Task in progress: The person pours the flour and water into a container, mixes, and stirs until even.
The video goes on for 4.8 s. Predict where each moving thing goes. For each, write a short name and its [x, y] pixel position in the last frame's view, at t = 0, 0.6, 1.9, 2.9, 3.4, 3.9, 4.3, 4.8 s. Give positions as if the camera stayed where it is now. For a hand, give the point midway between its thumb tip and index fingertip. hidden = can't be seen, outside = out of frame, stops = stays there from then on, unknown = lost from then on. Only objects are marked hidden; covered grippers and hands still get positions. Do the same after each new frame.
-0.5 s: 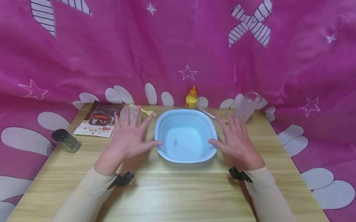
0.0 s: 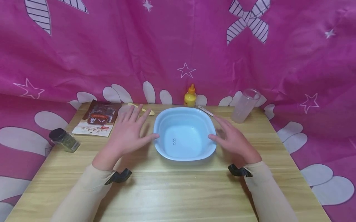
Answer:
small clear plastic jar of flour: [126, 113] [126, 113] [129, 116] [129, 116] [129, 116] [130, 113] [133, 109] [139, 108]
left hand: [149, 122] [136, 114] [124, 112] [123, 114] [123, 114] [123, 110] [126, 108] [133, 108]

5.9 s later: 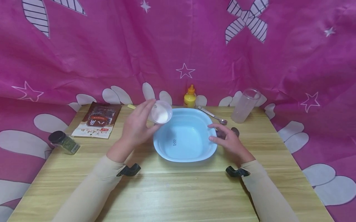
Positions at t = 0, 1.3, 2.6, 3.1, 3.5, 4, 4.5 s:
small clear plastic jar of flour: [161, 113] [173, 117] [174, 117] [175, 116] [176, 115] stops
left hand: [154, 112] [168, 117] [172, 118] [173, 118] [174, 118] [175, 119] [176, 120]

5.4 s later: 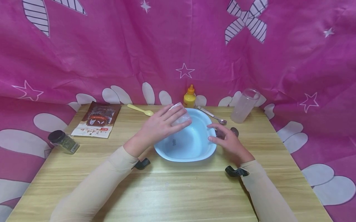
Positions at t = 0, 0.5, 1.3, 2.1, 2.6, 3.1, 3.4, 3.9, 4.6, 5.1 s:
small clear plastic jar of flour: [179, 115] [180, 116] [180, 117] [180, 117] [180, 118] [179, 116] [175, 115] [171, 115] [157, 107] [143, 105]

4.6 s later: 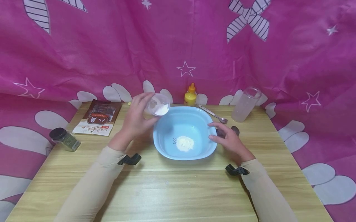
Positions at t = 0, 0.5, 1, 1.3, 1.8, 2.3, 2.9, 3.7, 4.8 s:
small clear plastic jar of flour: [158, 105] [144, 103] [136, 107] [135, 110] [134, 113] stops
left hand: [152, 105] [139, 102] [130, 104] [128, 106] [127, 108] [126, 110] [125, 109] [120, 102] [145, 112]
right hand: [206, 131] [206, 131] [206, 131] [206, 131] [206, 131] [206, 131] [206, 131] [205, 131] [215, 123]

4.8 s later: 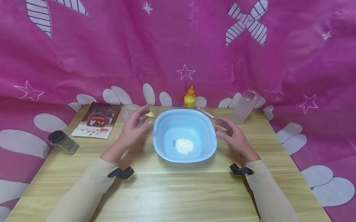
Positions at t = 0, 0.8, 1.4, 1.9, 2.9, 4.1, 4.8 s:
left hand: [145, 114] [155, 130] stops
right hand: [214, 125] [226, 120] [238, 118] [249, 113] [246, 106] [240, 104] [243, 104]

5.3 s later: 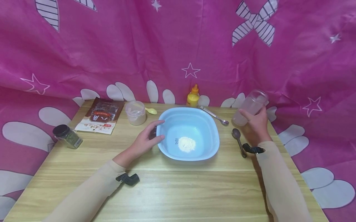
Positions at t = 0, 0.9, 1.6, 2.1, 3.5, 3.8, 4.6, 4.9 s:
tall clear plastic water cup: [250, 108] [239, 113] [231, 120] [227, 123] [223, 125] stops
right hand: [246, 105] [233, 110] [225, 118] [221, 122] [222, 126] stops

